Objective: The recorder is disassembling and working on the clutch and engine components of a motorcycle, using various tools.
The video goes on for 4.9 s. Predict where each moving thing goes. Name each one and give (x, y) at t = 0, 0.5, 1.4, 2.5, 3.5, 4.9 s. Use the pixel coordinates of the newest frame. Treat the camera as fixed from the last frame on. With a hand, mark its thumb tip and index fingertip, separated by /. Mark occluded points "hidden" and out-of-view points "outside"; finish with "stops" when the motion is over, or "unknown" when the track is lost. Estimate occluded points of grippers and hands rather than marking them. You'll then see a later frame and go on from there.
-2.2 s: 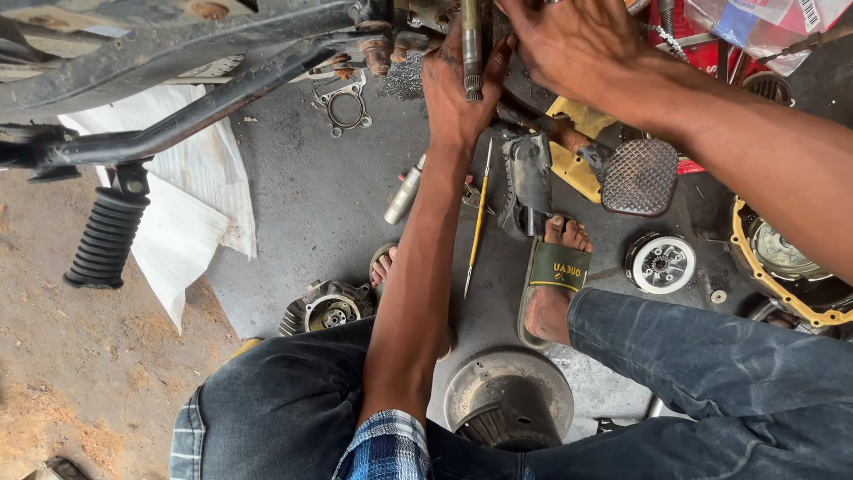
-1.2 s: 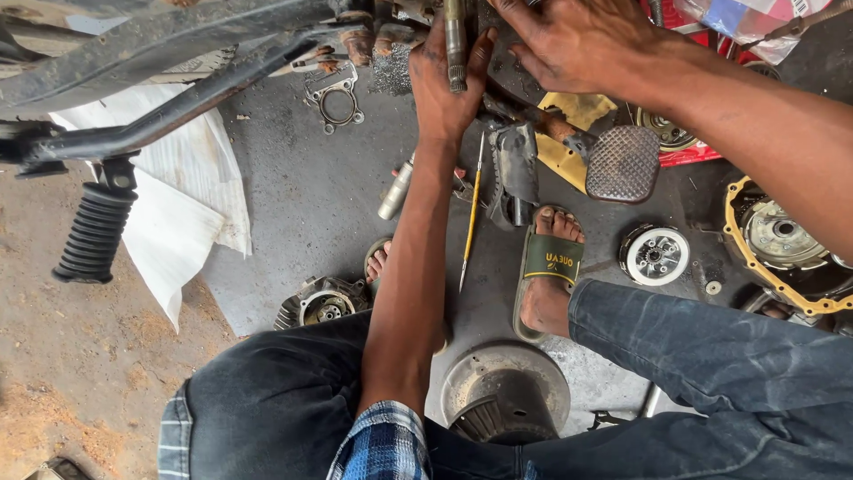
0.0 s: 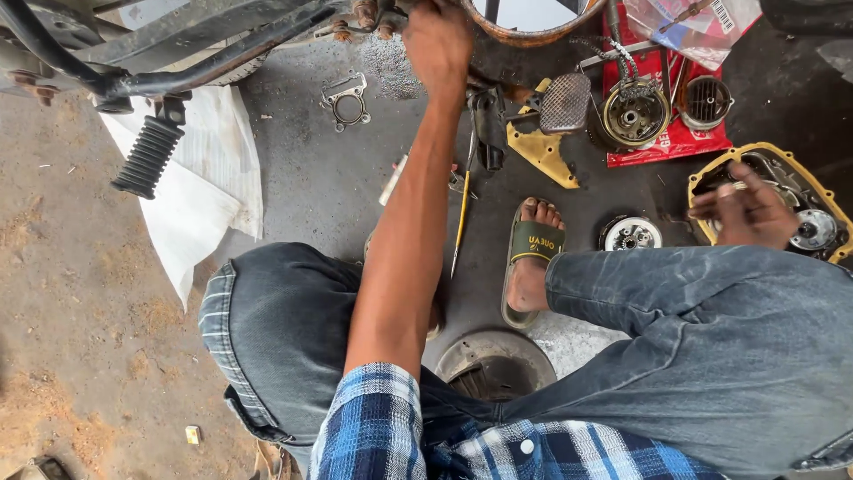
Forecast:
left hand: outside/(437, 13) outside/(447, 6) outside outside outside outside
right hand: (723, 190)/(730, 169) (613, 101)/(589, 75) outside outside outside outside

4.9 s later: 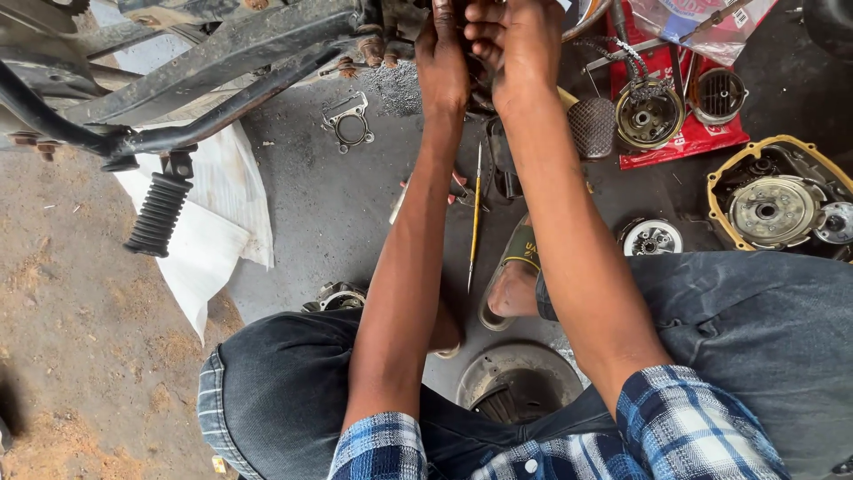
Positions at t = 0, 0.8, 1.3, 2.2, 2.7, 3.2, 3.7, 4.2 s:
steel engine shaft: hidden (461, 69) (455, 61) (444, 46) (453, 15) (451, 31) (457, 28) (450, 40)
left hand: outside/(467, 9) (405, 66)/(449, 99) (442, 146)/(400, 143) (409, 124)/(408, 112) (417, 135)/(410, 120) (432, 110)/(415, 97) (431, 94)/(423, 72) (433, 100)/(426, 50)

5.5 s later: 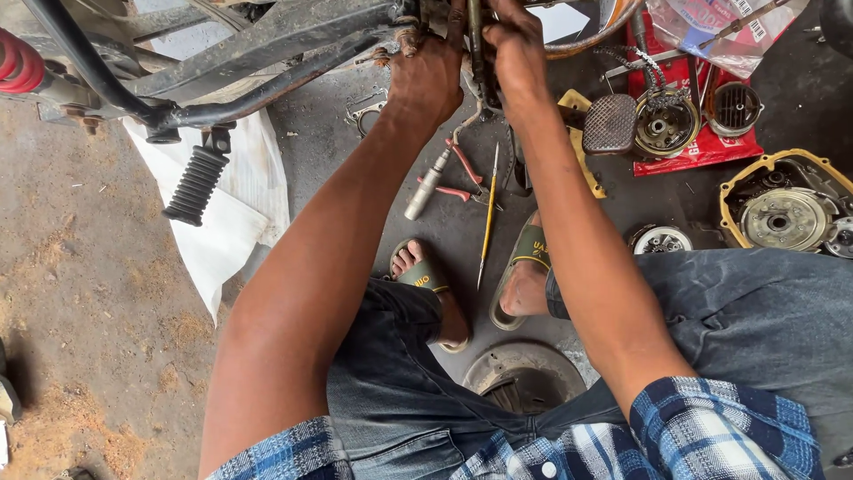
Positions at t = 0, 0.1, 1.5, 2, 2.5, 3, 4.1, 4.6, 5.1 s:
yellow-handled screwdriver: (489, 216) (489, 216) (489, 216) (489, 216) (475, 196) (425, 155) (497, 114) (497, 114) (500, 108)
steel engine shaft: (476, 37) (475, 25) (465, 31) (473, 53) (458, 26) (453, 11) outside outside outside
left hand: (454, 76)/(451, 17) (451, 74)/(446, 61) (456, 81)/(447, 75) (438, 92)/(447, 28) (425, 89)/outside (445, 39)/(440, 72) (485, 2)/(499, 22) (484, 5)/(498, 27) (489, 7)/(500, 32)
right hand: (490, 39)/outside (483, 28)/outside (463, 45)/outside (433, 175)/(434, 158) (472, 209)/(477, 208) (433, 154)/(423, 158) (516, 144)/(503, 114) (514, 146)/(504, 113) (517, 151)/(510, 116)

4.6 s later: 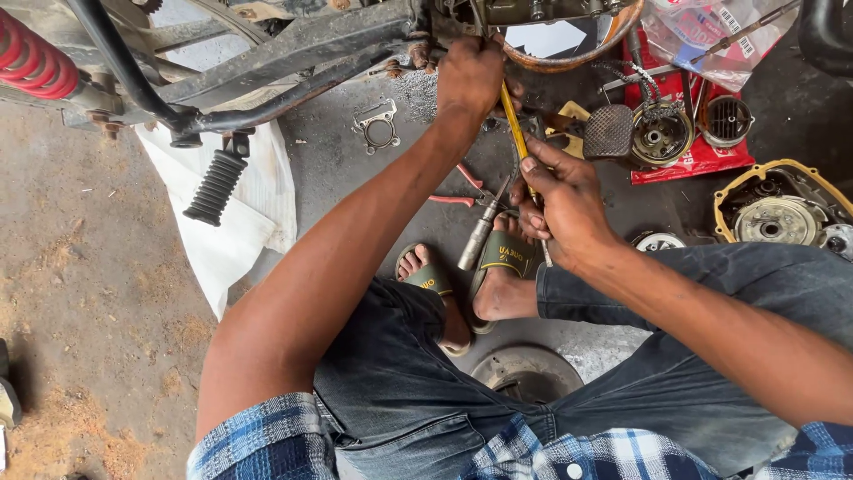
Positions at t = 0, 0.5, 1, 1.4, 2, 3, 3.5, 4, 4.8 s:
yellow-handled screwdriver: (517, 133) (519, 126) (528, 120) (502, 160) (474, 168) (481, 162) (481, 159) (482, 162) (477, 157)
steel engine shaft: (480, 21) (478, 26) (473, 38) (470, 47) (489, 79) stops
left hand: (494, 34)/(506, 54) (499, 36)/(507, 59) (491, 35)/(504, 41) (479, 65)/(488, 79) (476, 64)/(472, 73) (467, 75)/(462, 72) (472, 75)/(466, 75) (471, 74)/(466, 80) (465, 60)/(457, 74)
right hand: (525, 162)/(514, 132) (527, 168)/(520, 135) (534, 160)/(525, 122) (509, 193)/(502, 156) (471, 196)/(468, 165) (480, 191)/(478, 160) (479, 189)/(479, 156) stops

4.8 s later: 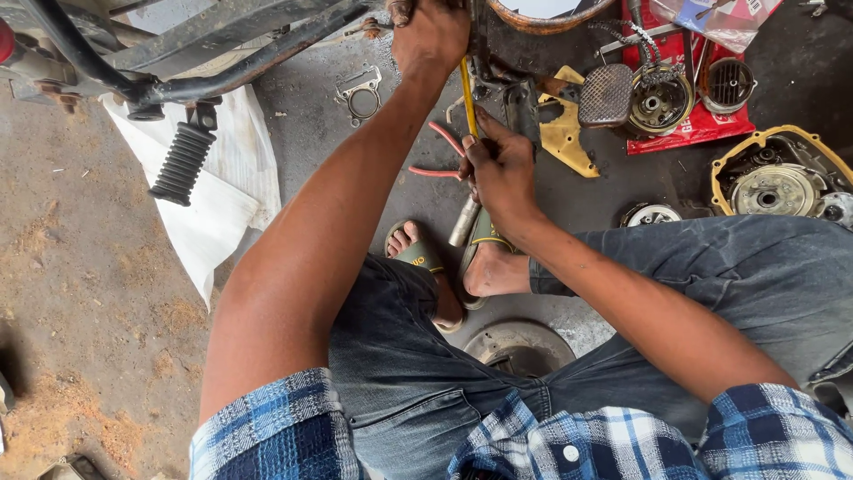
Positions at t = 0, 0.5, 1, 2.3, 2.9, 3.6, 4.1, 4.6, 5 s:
yellow-handled screwdriver: (469, 104) (479, 110) (491, 85) (503, 73) (505, 73) (506, 59) (505, 63) (505, 62) (507, 55)
left hand: (455, 3)/(447, 21) outside/(455, 9) outside/(452, 3) (453, 3)/outside (457, 2)/outside outside outside/(461, 1) outside outside
right hand: (465, 141)/(468, 105) (476, 146)/(479, 110) (492, 124)/(488, 89) (506, 120)/(499, 94) (507, 118)/(499, 90) (509, 102)/(496, 90) (511, 97)/(497, 83) (510, 103)/(498, 84) (513, 101)/(503, 81)

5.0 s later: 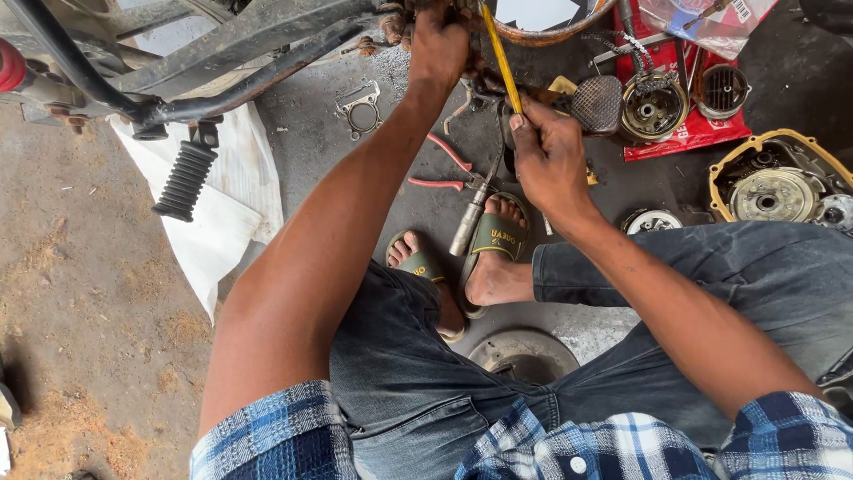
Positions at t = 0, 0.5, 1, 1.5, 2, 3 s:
yellow-handled screwdriver: (507, 75) (496, 76) (484, 77) (499, 65) (506, 68) (500, 64)
left hand: (462, 19)/(466, 0) (460, 19)/(469, 6) (454, 20)/(464, 10) (453, 22)/(464, 4) (466, 11)/(471, 5) outside/(456, 6)
right hand: (513, 119)/(503, 100) (502, 120)/(491, 108) (484, 113)/(471, 95) (505, 99)/(488, 94) (509, 100)/(494, 96) (501, 91)/(487, 91)

